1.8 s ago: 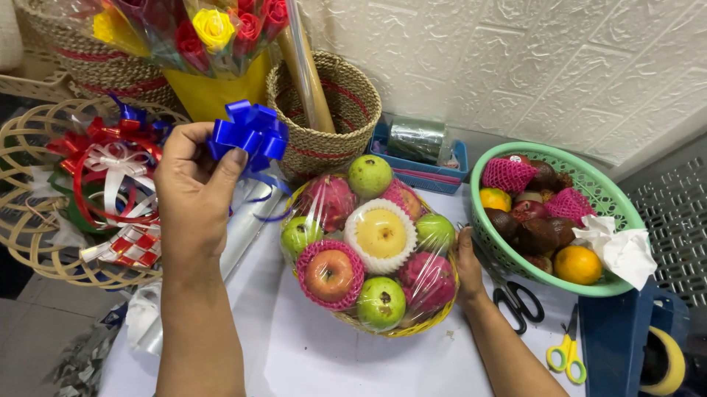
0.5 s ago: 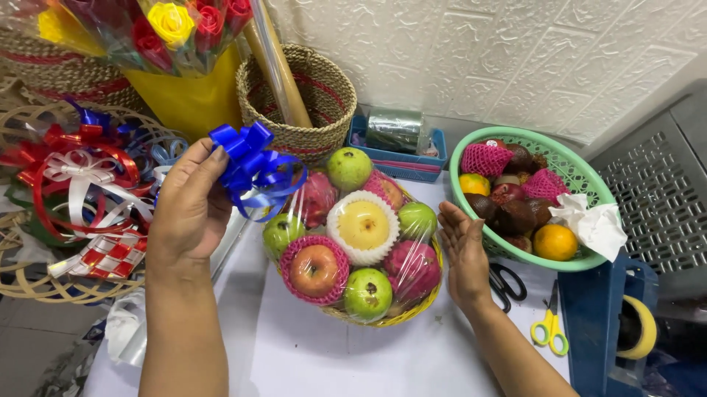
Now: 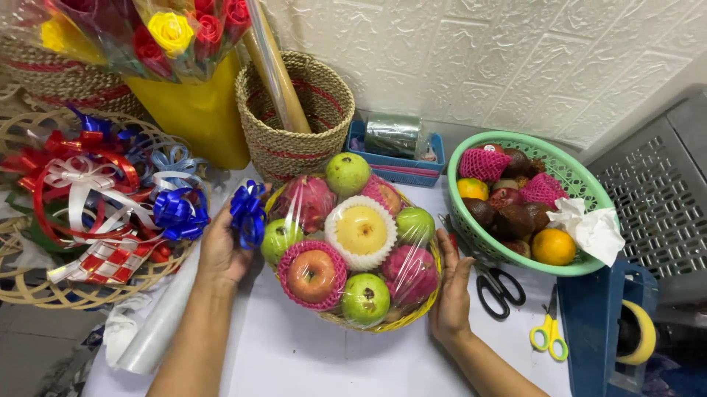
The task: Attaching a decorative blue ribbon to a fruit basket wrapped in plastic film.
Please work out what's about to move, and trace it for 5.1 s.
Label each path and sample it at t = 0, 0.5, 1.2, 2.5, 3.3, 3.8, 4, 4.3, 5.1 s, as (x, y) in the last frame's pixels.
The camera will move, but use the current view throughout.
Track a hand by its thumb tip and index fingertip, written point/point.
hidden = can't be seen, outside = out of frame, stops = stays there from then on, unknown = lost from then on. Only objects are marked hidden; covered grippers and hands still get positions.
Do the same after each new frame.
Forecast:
blue ribbon bow: (247, 211) (257, 210) (261, 221) (388, 208) (399, 247) (391, 196) (388, 189) (392, 189) (391, 196)
left hand: (242, 195)/(255, 185) (252, 216)/(254, 211) (250, 225)/(258, 225) (380, 200)/(380, 184) (381, 234)/(382, 213) (369, 202)/(369, 178) (377, 201)/(379, 179) (366, 190)/(374, 196) (368, 207)/(387, 164)
right hand: (473, 258)/(439, 228) (463, 251)/(433, 227) (475, 239)/(442, 208) (411, 216)/(412, 167) (409, 275)/(418, 209) (390, 210)/(395, 179) (397, 203)/(403, 172) (408, 191)/(408, 168) (406, 190)/(400, 164)

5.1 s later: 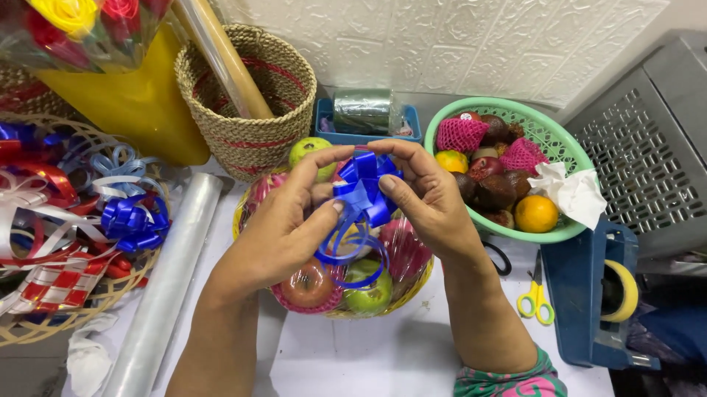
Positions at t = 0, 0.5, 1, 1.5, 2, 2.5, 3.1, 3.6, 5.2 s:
blue ribbon bow: (366, 187) (364, 195) (372, 191) (339, 161) (313, 149) (326, 159) (318, 156) (311, 152) (309, 149)
left hand: (340, 203)/(358, 153) (354, 205)/(362, 148) (356, 202)/(386, 175) (322, 189)/(338, 144) (301, 187)/(309, 130) (314, 191)/(328, 140) (307, 191)/(321, 137) (302, 189)/(315, 133) (301, 180)/(315, 130)
right hand: (382, 180)/(372, 150) (380, 189)/(369, 154) (388, 178)/(386, 143) (452, 242)/(482, 162) (643, 293)/(654, 269) (633, 336)/(635, 340) (625, 327)/(623, 333) (638, 324)/(637, 327) unknown

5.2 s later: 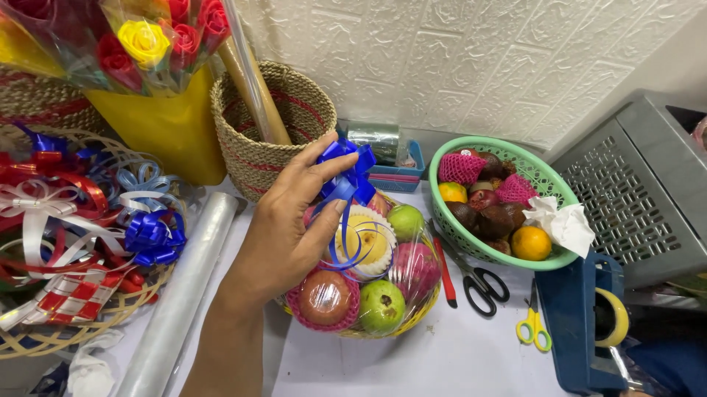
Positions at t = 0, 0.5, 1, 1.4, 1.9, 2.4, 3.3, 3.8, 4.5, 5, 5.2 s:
blue ribbon bow: (347, 173) (347, 173) (366, 186) (375, 200) (375, 204) (379, 208) (385, 208) (389, 203) (378, 195) (367, 185) (355, 188)
left hand: (339, 201)/(353, 157) (340, 201)/(354, 157) (352, 210)/(379, 167) (356, 220)/(383, 167) (363, 221)/(380, 163) (371, 228)/(390, 168) (382, 227)/(398, 166) (375, 220)/(401, 165) (363, 202)/(389, 167) (338, 195)/(376, 156) (340, 197)/(367, 150)

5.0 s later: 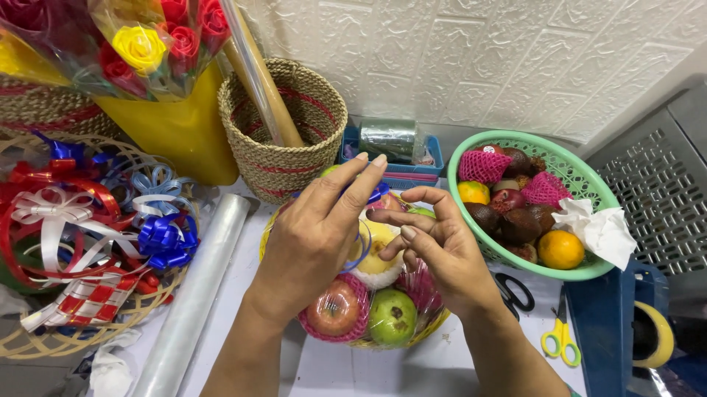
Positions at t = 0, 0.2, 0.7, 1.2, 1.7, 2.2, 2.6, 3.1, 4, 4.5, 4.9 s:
blue ribbon bow: (373, 195) (359, 199) (371, 219) (375, 223) (381, 227) (385, 223) (390, 212) (395, 221) (411, 238) (406, 233) (415, 238)
left hand: (343, 205)/(382, 165) (344, 207)/(371, 159) (358, 234)/(374, 163) (372, 236)/(387, 168) (379, 241)/(396, 173) (386, 231)/(389, 167) (378, 250)/(373, 164) (357, 205)/(362, 166) (395, 230)/(411, 186) (391, 213)/(413, 211) (394, 223)/(414, 209)
right hand: (404, 229)/(405, 203) (405, 227)/(407, 203) (414, 238)/(397, 238) (404, 248)/(390, 245) (395, 242)/(404, 213) (397, 239)/(410, 198) (406, 221)/(418, 176) (406, 228)/(412, 203) (435, 232)/(439, 188) (426, 237)/(435, 183) (422, 238)/(432, 186)

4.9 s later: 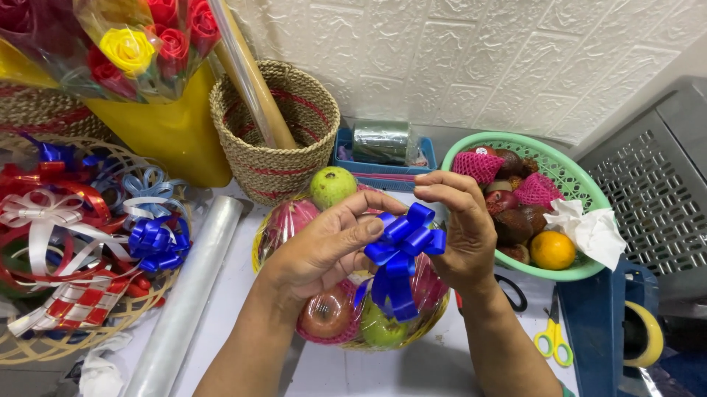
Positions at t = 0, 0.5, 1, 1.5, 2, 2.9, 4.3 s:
blue ribbon bow: (404, 238) (402, 223) (392, 208) (397, 218) (373, 246) (354, 255) (358, 229)
left hand: (383, 223)/(404, 209) (380, 216)/(396, 201) (367, 208)/(379, 192) (375, 209)/(385, 193) (351, 241)/(358, 216) (337, 263)/(337, 248) (334, 235)/(341, 215)
right hand: (411, 239)/(421, 187) (408, 234)/(421, 183) (401, 224)/(424, 180) (417, 218)/(420, 206) (389, 249)/(396, 234) (384, 257)/(368, 234) (384, 234)/(379, 184)

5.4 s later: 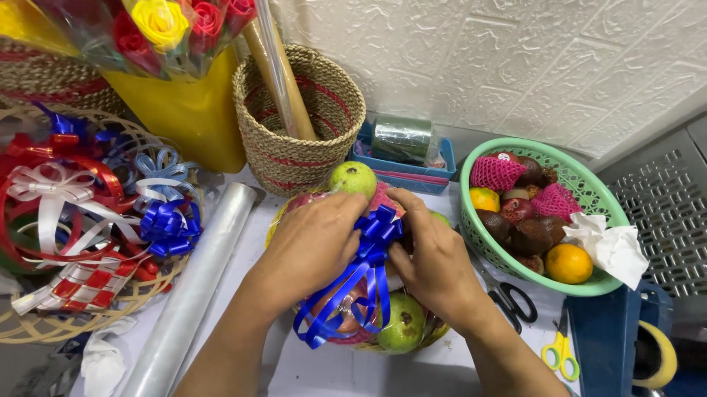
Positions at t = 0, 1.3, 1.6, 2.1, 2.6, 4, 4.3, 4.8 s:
left hand: (353, 235)/(361, 216) (356, 242)/(362, 212) (368, 235)/(371, 206) (370, 257)/(376, 224) (374, 262)/(377, 228) (372, 261)/(375, 232) (365, 260)/(379, 214) (379, 329)/(355, 297)
right hand: (398, 243)/(392, 189) (424, 226)/(422, 195) (410, 242)/(406, 213) (416, 249)/(410, 228) (392, 301)/(417, 292) (434, 299)/(430, 280) (383, 286)/(381, 261) (385, 286)/(379, 259)

